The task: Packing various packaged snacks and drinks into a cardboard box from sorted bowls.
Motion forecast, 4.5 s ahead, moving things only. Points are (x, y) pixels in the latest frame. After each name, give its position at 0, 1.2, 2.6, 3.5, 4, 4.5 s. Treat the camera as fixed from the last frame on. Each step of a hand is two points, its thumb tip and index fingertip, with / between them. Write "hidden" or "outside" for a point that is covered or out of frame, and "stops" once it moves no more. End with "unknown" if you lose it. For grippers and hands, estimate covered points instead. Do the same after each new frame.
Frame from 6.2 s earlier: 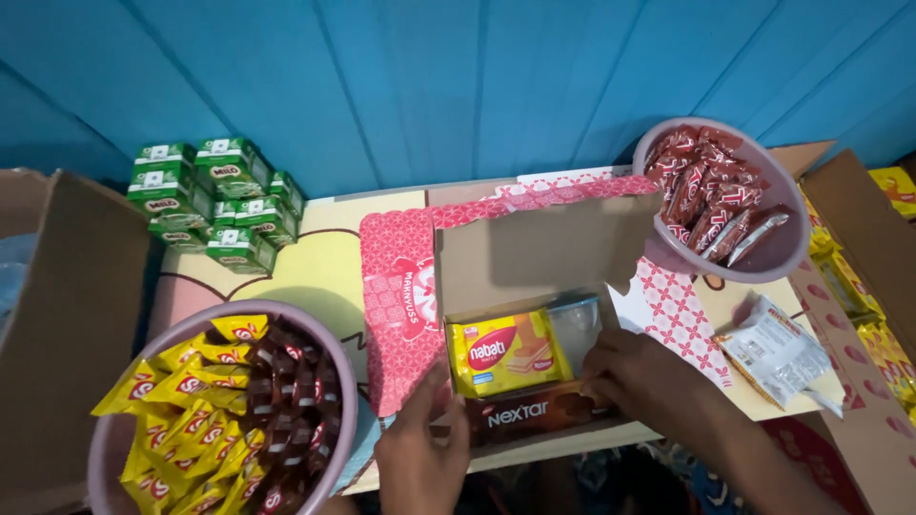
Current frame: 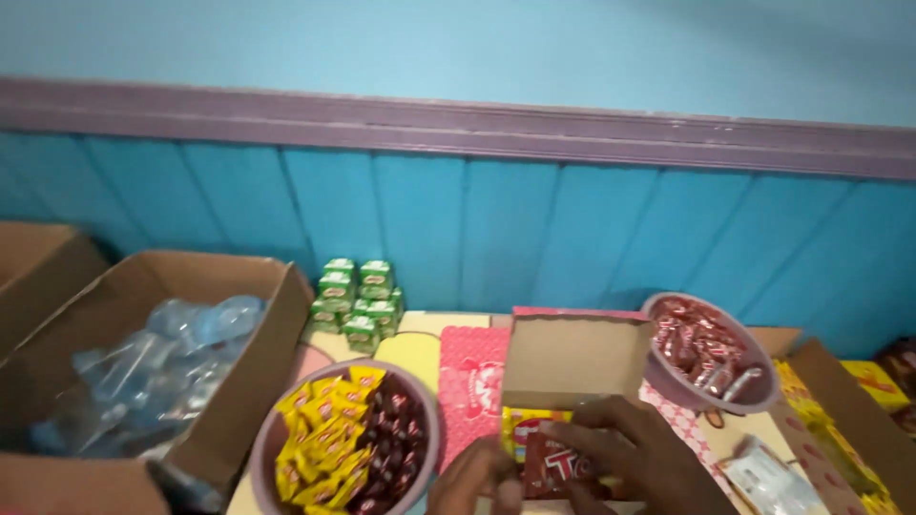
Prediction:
red-brown TOP chocolate bar: (561, 463) (530, 490) (477, 484) (475, 496) (469, 494) (471, 489)
left hand: (516, 488)/(510, 490) (494, 483)/(504, 478) (497, 499)/(477, 449) (486, 513)/(476, 462) stops
right hand: (571, 487)/(550, 437) (549, 511)/(520, 467) (537, 476)/(529, 391) (544, 475)/(534, 470) (537, 505)/(529, 463) outside/(532, 461)

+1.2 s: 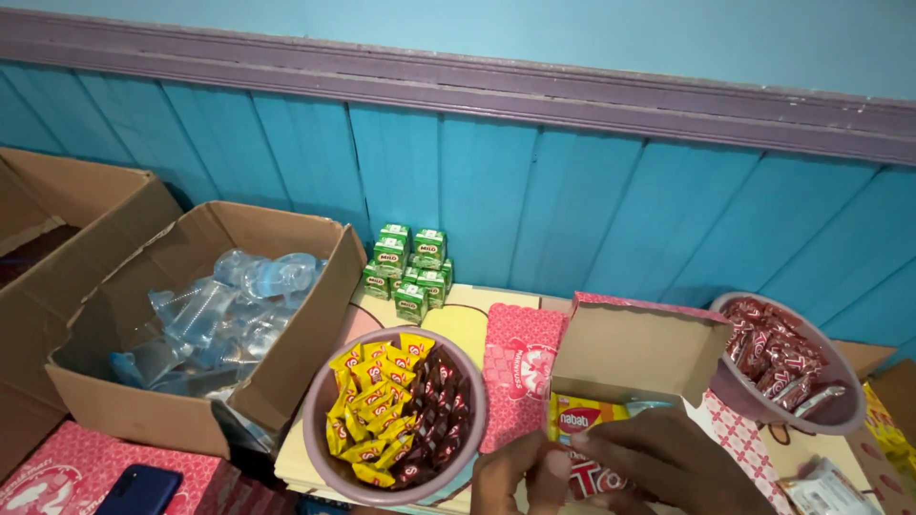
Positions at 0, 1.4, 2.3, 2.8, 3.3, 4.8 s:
red-brown TOP chocolate bar: (594, 476) (537, 463) (532, 473) (525, 471) (528, 466) (539, 472)
left hand: (557, 465)/(565, 460) (556, 480)/(537, 429) (544, 492)/(535, 441) (543, 488)/(530, 437) (544, 485)/(533, 436) (556, 492)/(536, 438)
right hand: (612, 500)/(585, 453) (604, 464)/(600, 377) (605, 462)/(594, 455) (597, 491)/(590, 448) (608, 508)/(592, 446) (609, 462)/(601, 455)

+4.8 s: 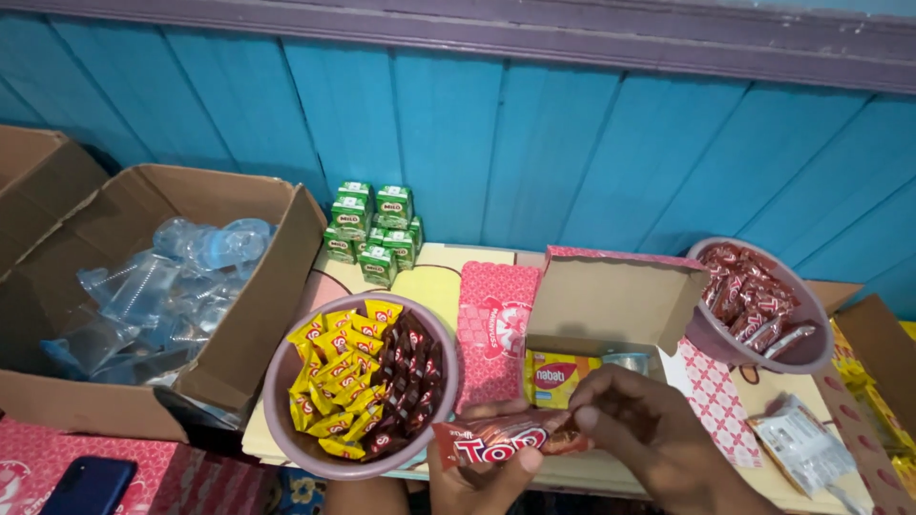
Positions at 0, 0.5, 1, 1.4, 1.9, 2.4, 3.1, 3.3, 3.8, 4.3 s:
red-brown TOP chocolate bar: (511, 438) (479, 489) outside (467, 510) (471, 492) (459, 481) (398, 512) (404, 509) (433, 499) (484, 457)
left hand: (529, 457)/(507, 403) outside/(481, 445) (443, 494)/(478, 493) outside/(472, 478) (500, 503)/(473, 460) (488, 491)/(465, 448) outside/(408, 479) outside/(409, 478) (473, 512)/(458, 466) (519, 467)/(481, 417)
right hand: (583, 422)/(574, 416) (737, 420)/(719, 412) (687, 477)/(663, 402) (671, 510)/(637, 438) outside/(639, 471) outside/(521, 452) (510, 449)/(488, 357) (512, 445)/(497, 352) (578, 437)/(579, 344) (615, 433)/(618, 339)

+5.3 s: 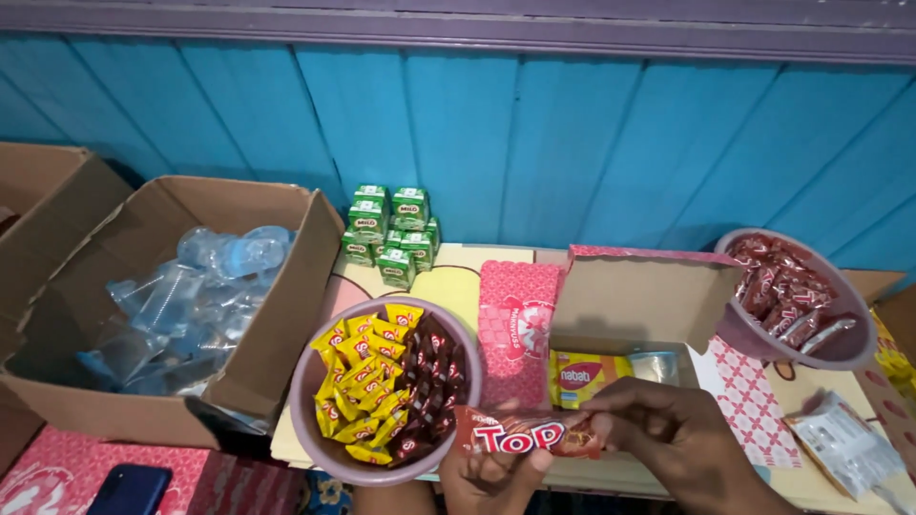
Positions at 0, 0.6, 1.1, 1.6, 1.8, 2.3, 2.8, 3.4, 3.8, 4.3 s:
red-brown TOP chocolate bar: (527, 435) (532, 431) (525, 433) (541, 439) (541, 438) (530, 433) (541, 428) (549, 417) (550, 404) (550, 406)
left hand: (539, 460)/(516, 426) (525, 460)/(505, 422) (500, 465)/(479, 428) (512, 474)/(512, 418) (513, 477)/(511, 417) (511, 459)/(504, 415) (537, 467)/(502, 407) (520, 448)/(489, 399) (507, 447)/(491, 415) (507, 445)/(501, 419)
right hand: (603, 430)/(591, 416) (556, 491)/(536, 449) (567, 465)/(549, 418) (583, 467)/(558, 408) (579, 464)/(555, 405) (571, 461)/(544, 406) (579, 440)/(554, 398) (585, 436)/(566, 390) (589, 417)/(576, 370) (590, 421)/(574, 375)

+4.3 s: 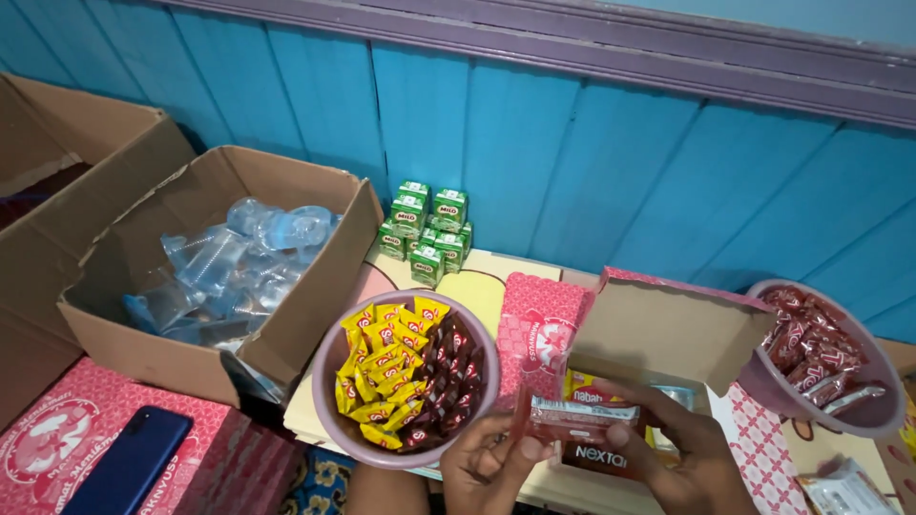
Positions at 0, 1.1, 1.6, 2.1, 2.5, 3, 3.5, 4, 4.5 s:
red-brown TOP chocolate bar: (577, 419) (546, 426) (543, 431) (549, 428) (564, 450) (563, 445) (528, 419) (517, 417) (528, 422)
left hand: (532, 451)/(526, 425) (535, 450)/(541, 437) (538, 448)/(543, 433) (539, 445)/(542, 434) (535, 441)/(540, 437) (565, 464)/(535, 408) (544, 455)/(509, 390) (541, 452)/(500, 395) (544, 450)/(504, 400)
right hand: (616, 440)/(603, 393) (561, 456)/(549, 425) (559, 445)/(554, 417) (565, 433)/(566, 416) (570, 422)/(569, 413) (576, 427)/(572, 413) (568, 447)/(562, 417) (562, 456)/(557, 435) (572, 433)/(569, 424)

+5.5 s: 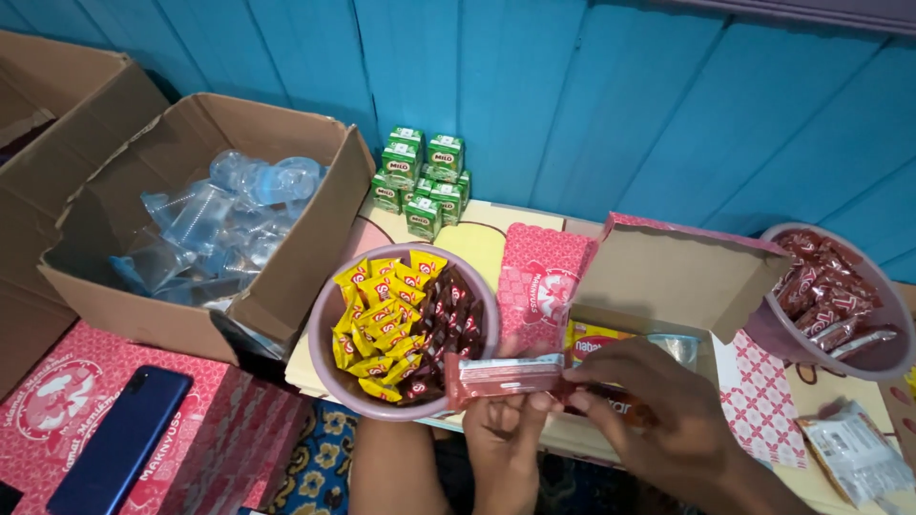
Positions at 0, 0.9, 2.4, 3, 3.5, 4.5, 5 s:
left hand: (547, 401)/(524, 360) (539, 407)/(497, 344) (553, 404)/(493, 333) (544, 405)/(500, 321) (537, 403)/(497, 320) (542, 402)/(498, 332) (534, 406)/(508, 362)
right hand: (577, 404)/(572, 373) (567, 406)/(568, 379) (580, 400)/(576, 387) (581, 383)/(579, 373) (583, 379)/(577, 370) (588, 388)/(575, 365) (590, 397)/(590, 377)

